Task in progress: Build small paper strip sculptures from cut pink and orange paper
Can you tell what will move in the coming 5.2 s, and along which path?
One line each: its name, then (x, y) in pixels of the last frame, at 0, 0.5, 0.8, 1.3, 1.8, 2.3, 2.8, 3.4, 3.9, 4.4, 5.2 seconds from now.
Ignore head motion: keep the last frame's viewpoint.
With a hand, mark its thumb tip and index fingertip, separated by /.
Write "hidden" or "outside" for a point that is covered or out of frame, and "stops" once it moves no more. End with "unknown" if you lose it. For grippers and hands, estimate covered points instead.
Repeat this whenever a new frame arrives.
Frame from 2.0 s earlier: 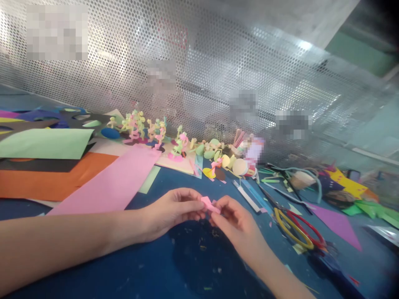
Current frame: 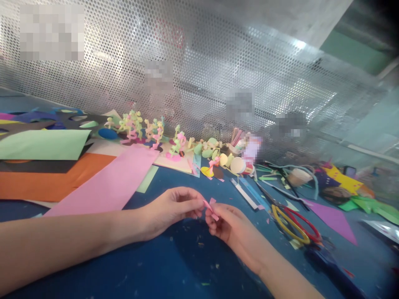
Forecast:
right hand: (213, 204)/(212, 219) (209, 212)/(208, 201) (208, 212)/(207, 210) (209, 211)/(208, 210) (207, 215)/(207, 215) (210, 206)/(210, 206) (210, 208)/(209, 203) (210, 207)/(208, 211) (210, 207)/(207, 212) (206, 215)/(203, 212) (207, 211)/(205, 214)

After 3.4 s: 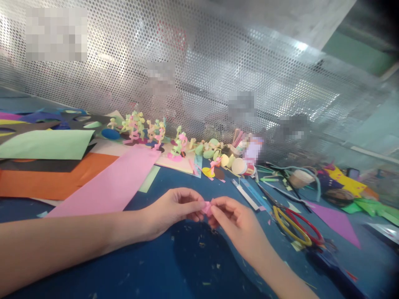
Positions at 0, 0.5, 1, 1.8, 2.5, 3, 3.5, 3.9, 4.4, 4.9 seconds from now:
left hand: (207, 206)/(205, 208) (208, 206)/(207, 209) (207, 205)/(206, 209) (207, 209)/(207, 211) (209, 212)/(209, 214) (208, 210)/(209, 212) (210, 211)/(211, 215) (209, 213)/(211, 217) (210, 215)/(212, 215) (210, 214)/(207, 210)
right hand: (211, 207)/(209, 211) (211, 208)/(208, 212) (207, 214)/(204, 212) (209, 211)/(207, 214) (208, 214)/(208, 218) (209, 213)/(207, 217) (211, 212)/(208, 220) (210, 214)/(210, 221) (209, 214)/(211, 221) (207, 215)/(209, 221)

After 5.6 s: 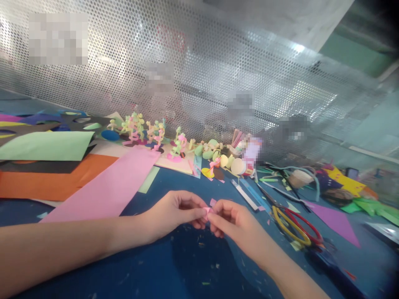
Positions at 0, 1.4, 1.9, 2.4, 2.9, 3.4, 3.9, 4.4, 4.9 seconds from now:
small folded pink paper piece: (207, 213) (206, 213) (206, 214) (204, 213) (203, 214) (206, 213) (207, 206) (205, 204) (203, 207)
left hand: (208, 213)/(210, 212) (209, 214)/(208, 213) (210, 217)/(208, 214) (208, 211)/(206, 213) (206, 208)/(207, 218) (208, 211)/(202, 218) (205, 204)/(205, 207) (205, 205)/(204, 203) (206, 210)/(204, 202)
right hand: (208, 214)/(211, 222) (208, 212)/(208, 215) (209, 215)/(209, 219) (208, 213)/(207, 218) (208, 212)/(207, 219) (203, 216)/(203, 220) (209, 211)/(208, 208) stops

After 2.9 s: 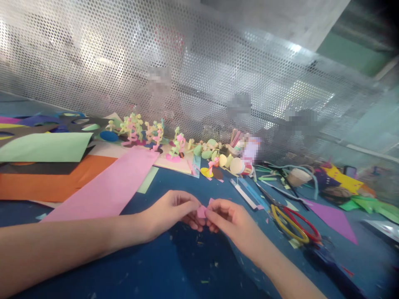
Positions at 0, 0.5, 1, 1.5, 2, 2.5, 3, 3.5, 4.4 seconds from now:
small folded pink paper piece: (201, 213) (204, 212) (205, 205) (203, 203) (202, 206) (202, 204) (203, 206) stops
left hand: (205, 207)/(206, 217) (206, 210)/(200, 217) (203, 203)/(204, 206) (203, 204)/(203, 202) (204, 209)/(203, 201) (201, 203)/(201, 198) (204, 204)/(202, 204) stops
right hand: (207, 211)/(206, 218) (201, 215)/(201, 219) (207, 210)/(206, 207) (210, 208)/(207, 206) (208, 210)/(205, 207) (211, 210)/(208, 208) (211, 211)/(208, 209) stops

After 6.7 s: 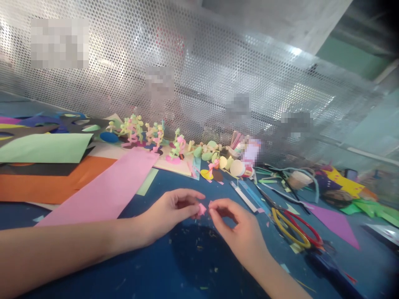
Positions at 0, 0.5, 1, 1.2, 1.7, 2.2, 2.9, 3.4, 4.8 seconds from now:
small folded pink paper piece: (201, 210) (202, 214) (206, 219) (204, 213) (206, 214) (204, 209) (203, 214) (204, 211) (205, 211)
left hand: (201, 208)/(205, 200) (204, 212)/(204, 211) (206, 221)/(208, 216) (205, 216)/(208, 210) (207, 226)/(206, 211) (205, 217)/(205, 206) (207, 223)/(207, 214) (206, 217)/(208, 210) (205, 214)/(205, 211)
right hand: (214, 212)/(209, 210) (213, 216)/(208, 215) (216, 220)/(212, 224) (213, 217)/(210, 217) (214, 217)/(211, 222) (215, 213)/(211, 211) (214, 219)/(211, 221) (214, 216)/(210, 218) (215, 215)/(211, 216)

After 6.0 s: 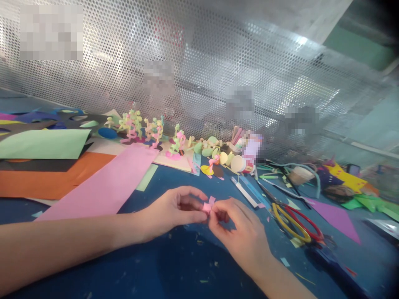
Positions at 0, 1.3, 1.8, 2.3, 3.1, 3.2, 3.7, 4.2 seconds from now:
left hand: (206, 218)/(208, 202) (204, 212)/(207, 207) (204, 209)/(205, 205) (205, 213)/(205, 210) (206, 213)/(210, 206) (206, 216)/(210, 211) (205, 205)/(208, 207) (204, 204)/(207, 206)
right hand: (216, 212)/(212, 216) (213, 211)/(211, 210) (211, 211)/(210, 210) (213, 215)/(209, 216) (215, 211)/(210, 214) (214, 214)/(211, 220) (210, 203)/(207, 207) (209, 205)/(209, 208)

